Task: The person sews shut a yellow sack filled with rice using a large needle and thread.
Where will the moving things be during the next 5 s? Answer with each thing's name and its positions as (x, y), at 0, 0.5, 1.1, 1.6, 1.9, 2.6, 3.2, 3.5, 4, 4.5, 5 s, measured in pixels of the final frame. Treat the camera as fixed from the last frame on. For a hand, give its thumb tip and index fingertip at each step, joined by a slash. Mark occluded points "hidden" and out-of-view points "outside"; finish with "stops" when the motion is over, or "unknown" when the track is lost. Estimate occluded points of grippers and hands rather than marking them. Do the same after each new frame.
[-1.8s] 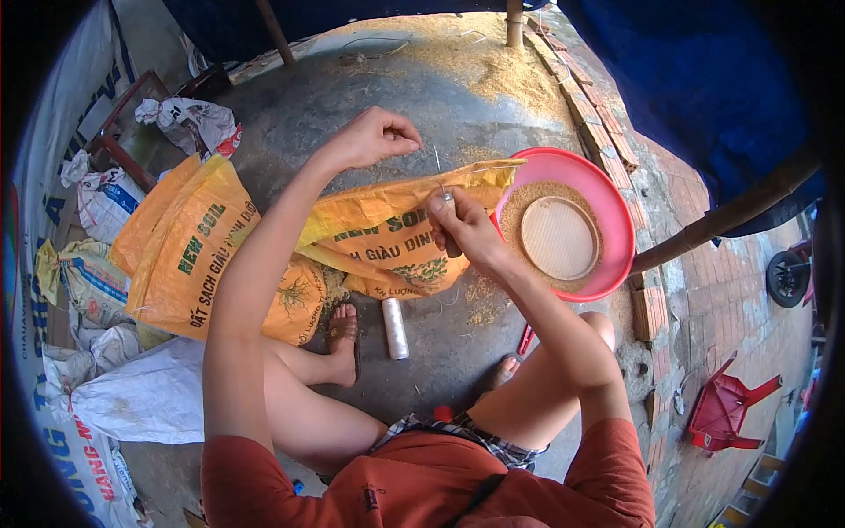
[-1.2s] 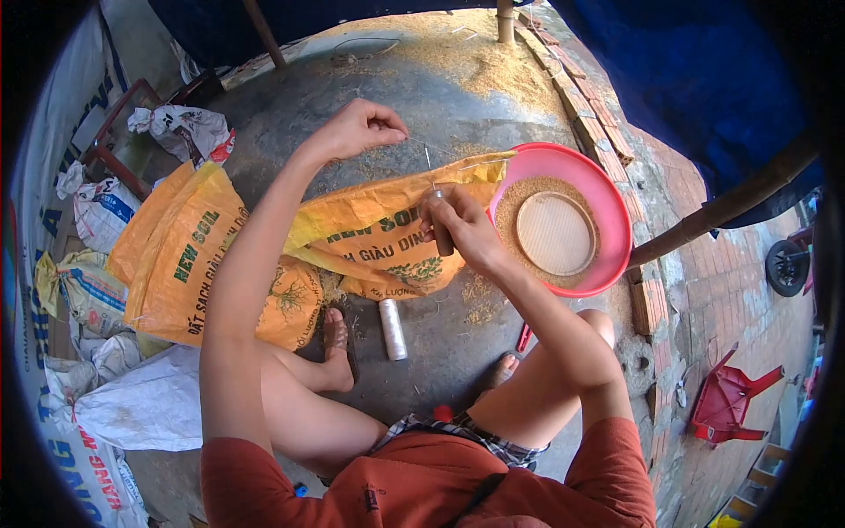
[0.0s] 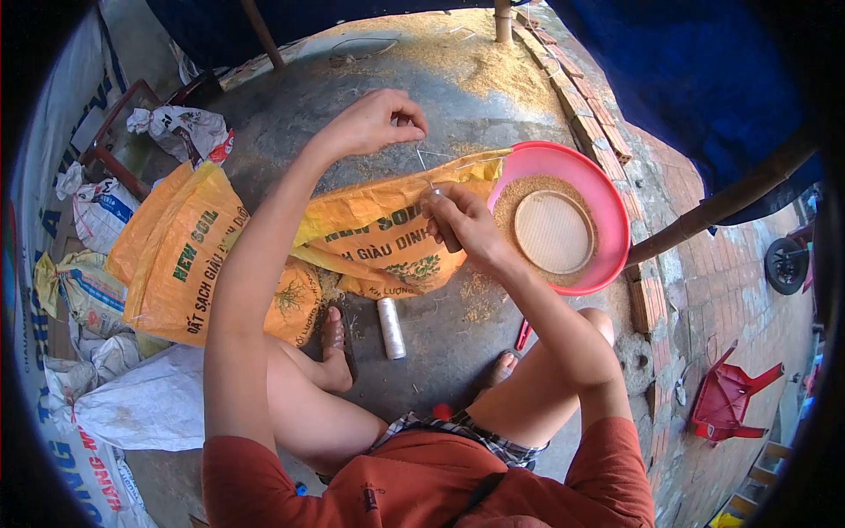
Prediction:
yellow filled rice sack: (387, 231) (388, 229) (385, 233) (383, 236) (386, 235) (399, 228) (398, 241) (401, 241) (397, 233) stops
large needle with wooden handle: (436, 195) (438, 194) (436, 193) (438, 194) (439, 196) (443, 199) (451, 216) (465, 199) (451, 210) stops
length of white thread: (433, 153) (435, 154) (407, 141) (413, 150) hidden hidden hidden hidden hidden hidden hidden
left hand: (420, 137)/(419, 130) (421, 153)/(422, 152) (379, 123)/(381, 131) (390, 112)/(394, 123) (426, 182)/(422, 163) (417, 151)/(407, 140) (424, 169)/(415, 155) (426, 162)/(419, 149) (436, 164)/(425, 149) (435, 158)/(424, 144) (429, 170)/(421, 151)
right hand: (432, 195)/(425, 203) (434, 192)/(427, 199) (437, 194)/(427, 199) (444, 193)/(426, 194) (445, 190)/(430, 194) (447, 197)/(436, 207) (444, 212)/(438, 228) (478, 186)/(463, 198) (460, 198)/(441, 218) (453, 204)/(442, 219) (454, 206)/(440, 227)

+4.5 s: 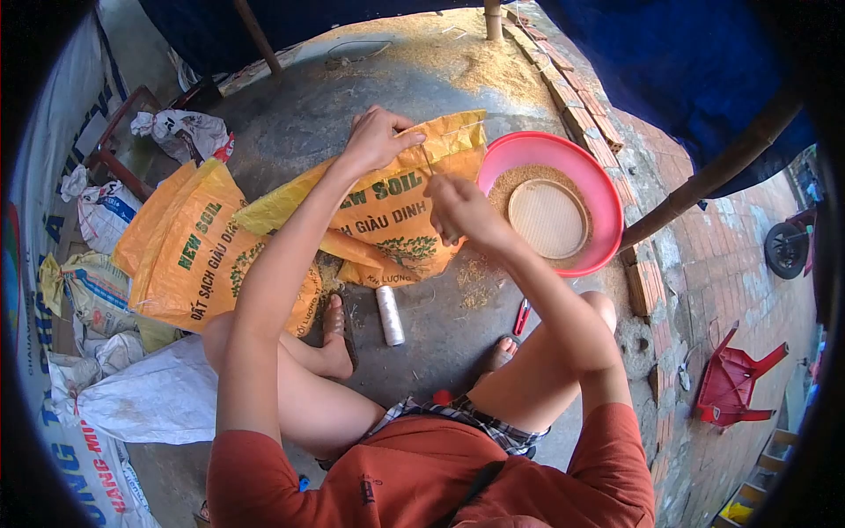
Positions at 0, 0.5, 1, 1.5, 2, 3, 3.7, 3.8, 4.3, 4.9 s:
large needle with wooden handle: (434, 182) (433, 185) (440, 189) (456, 166) (437, 161) (439, 150) (450, 148) (456, 145) (453, 144) (443, 158)
length of white thread: hidden hidden hidden (428, 159) (423, 156) (414, 149) (417, 150) (416, 147) (421, 146) (416, 157)
left hand: (422, 140)/(412, 129) (416, 151)/(410, 136) (411, 148)/(409, 137) (410, 154)/(409, 146) (413, 158)/(412, 152) (409, 151)/(404, 149) (405, 146)/(400, 144) (402, 143)/(397, 141) (418, 151)/(411, 154) (410, 146)/(408, 164)
right hand: (438, 177)/(429, 193) (439, 180)/(427, 201) (444, 181)/(435, 198) (441, 174)/(451, 164) (424, 169)/(435, 160) (424, 156)/(432, 152) (427, 151)/(432, 155) (432, 149)/(432, 154) (433, 146)/(430, 149) (422, 165)/(425, 163)

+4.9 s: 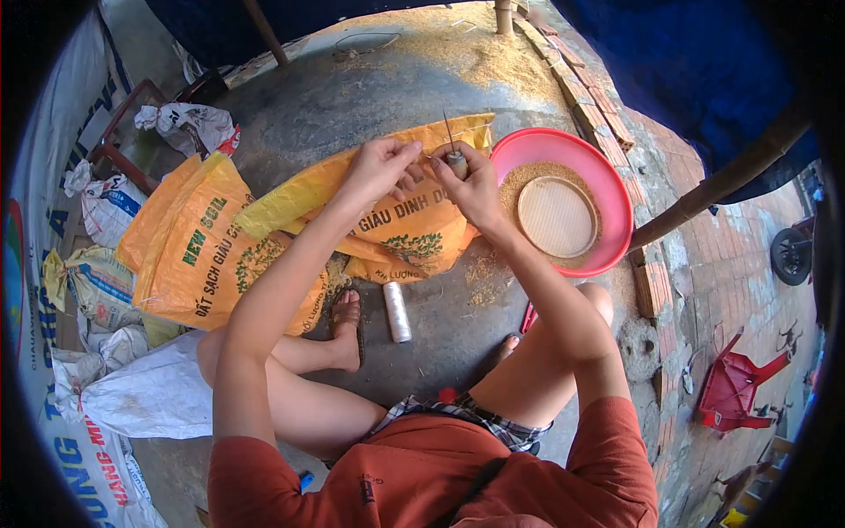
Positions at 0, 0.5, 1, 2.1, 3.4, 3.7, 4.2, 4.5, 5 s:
large needle with wooden handle: (454, 156) (461, 158) (468, 156) (472, 152) (464, 179) (457, 174) (441, 164) stops
length of white thread: (426, 154) (425, 159) (433, 149) (429, 144) (423, 145) (414, 130) (367, 109) (385, 128) (388, 132)
left hand: (421, 143)/(418, 161) (414, 156)/(412, 156) (419, 153)/(421, 149) (412, 143)/(406, 142) (428, 108)/(429, 130) (399, 122)/(381, 133) (338, 67)/(336, 82) (392, 130)/(373, 128) (393, 121)/(366, 123)
right hand: (433, 163)/(436, 161) (445, 164)/(452, 155) (449, 159)/(454, 160) (448, 149)/(442, 155) (439, 191)/(433, 192) (431, 182)/(427, 184) (416, 173)/(410, 176) stops

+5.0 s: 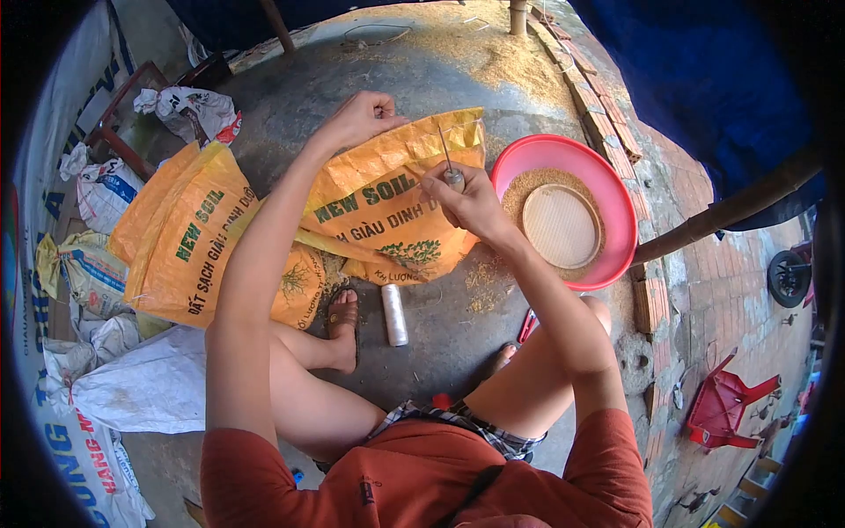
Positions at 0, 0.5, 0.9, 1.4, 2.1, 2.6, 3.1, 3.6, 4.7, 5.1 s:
yellow filled rice sack: (389, 211) (390, 211) (392, 212) (402, 213) (403, 213) (399, 213) (402, 214) (413, 212) (408, 226) (390, 233)
large needle with wooden handle: (452, 173) (454, 175) (462, 173) (513, 143) (522, 145) (524, 144) (529, 145) (536, 148) (542, 156) (542, 145)
length of white thread: (413, 148) (414, 147) (425, 156) (458, 159) (458, 159) (458, 159) hidden hidden hidden hidden
left hand: (405, 122)/(376, 122) (412, 112)/(396, 116) (413, 146)/(401, 129) (418, 149)/(407, 133) (413, 136)/(393, 133) (405, 134)/(388, 137) (426, 132)/(404, 130) (428, 160)/(414, 159) (343, 206)/(328, 200) (380, 157)/(370, 127)
right hand: (428, 181)/(424, 188) (430, 181)/(428, 188) (433, 186)/(428, 186) (483, 138)/(488, 145) (494, 135)/(497, 144) (496, 133)/(498, 139) (503, 133)/(506, 142) (511, 136)/(513, 143) (517, 143)/(518, 144) (522, 137)/(545, 128)

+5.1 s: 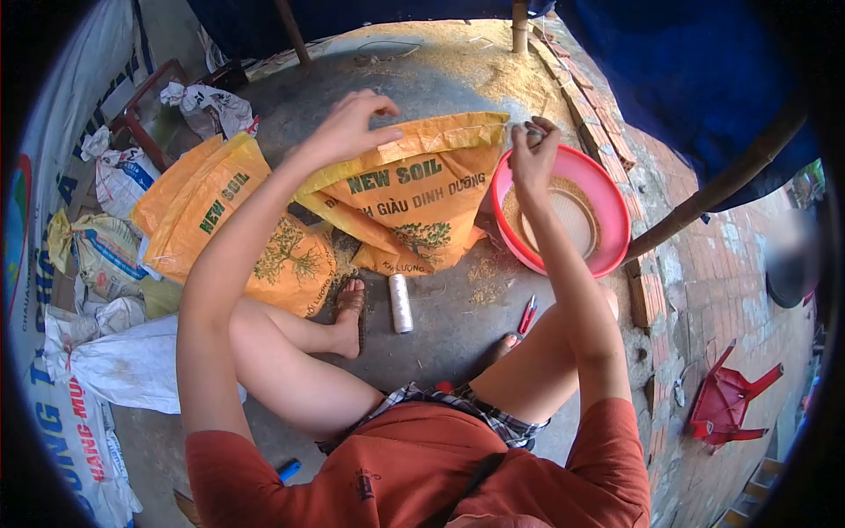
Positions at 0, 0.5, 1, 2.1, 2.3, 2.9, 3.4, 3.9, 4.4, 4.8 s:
yellow filled rice sack: (404, 198) (393, 201) (385, 200) (392, 196) (396, 194) (395, 205) stops
large needle with wooden handle: (532, 133) (437, 168) (424, 162) (410, 162) (411, 157) (404, 176) (412, 170) stops
left hand: (398, 135)/(391, 114) (403, 138)/(400, 126) (392, 136)/(392, 127) (389, 133)/(388, 128) (396, 139)/(398, 134) (407, 105)/(416, 126) (396, 104)/(400, 142) (387, 130)/(384, 129) (388, 127)/(382, 124) (392, 125)/(386, 121)
right hand: (515, 126)/(534, 120) (424, 181)/(425, 167) (417, 163)/(417, 165) (403, 171)/(411, 167) (409, 151)/(400, 165) (395, 179)/(394, 181) (408, 172)/(397, 172) (409, 165)/(399, 174) (412, 165)/(395, 173) (411, 168)/(393, 176)

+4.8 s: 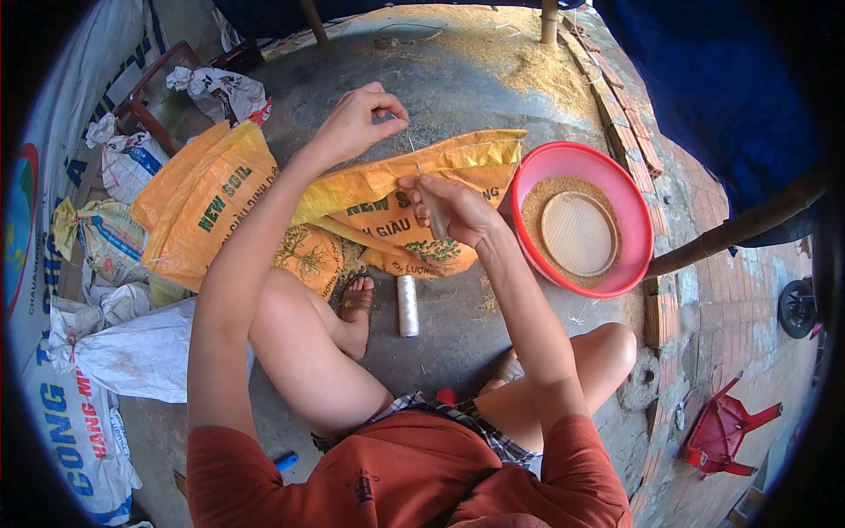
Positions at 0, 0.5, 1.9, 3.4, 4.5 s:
large needle with wooden handle: (422, 182) (425, 183) (424, 181) (457, 185) (459, 162)
length of white thread: (405, 132) (418, 147) hidden (428, 143) (425, 153)
left hand: (403, 127)/(398, 122) (410, 134)/(410, 131) (409, 161)/(399, 143) (414, 118)/(409, 103) (413, 154)/(398, 148)
right hand: (424, 178)/(403, 184) (426, 183)/(407, 191) (430, 167)/(406, 180) (455, 176)/(446, 192) (436, 166)/(441, 170)

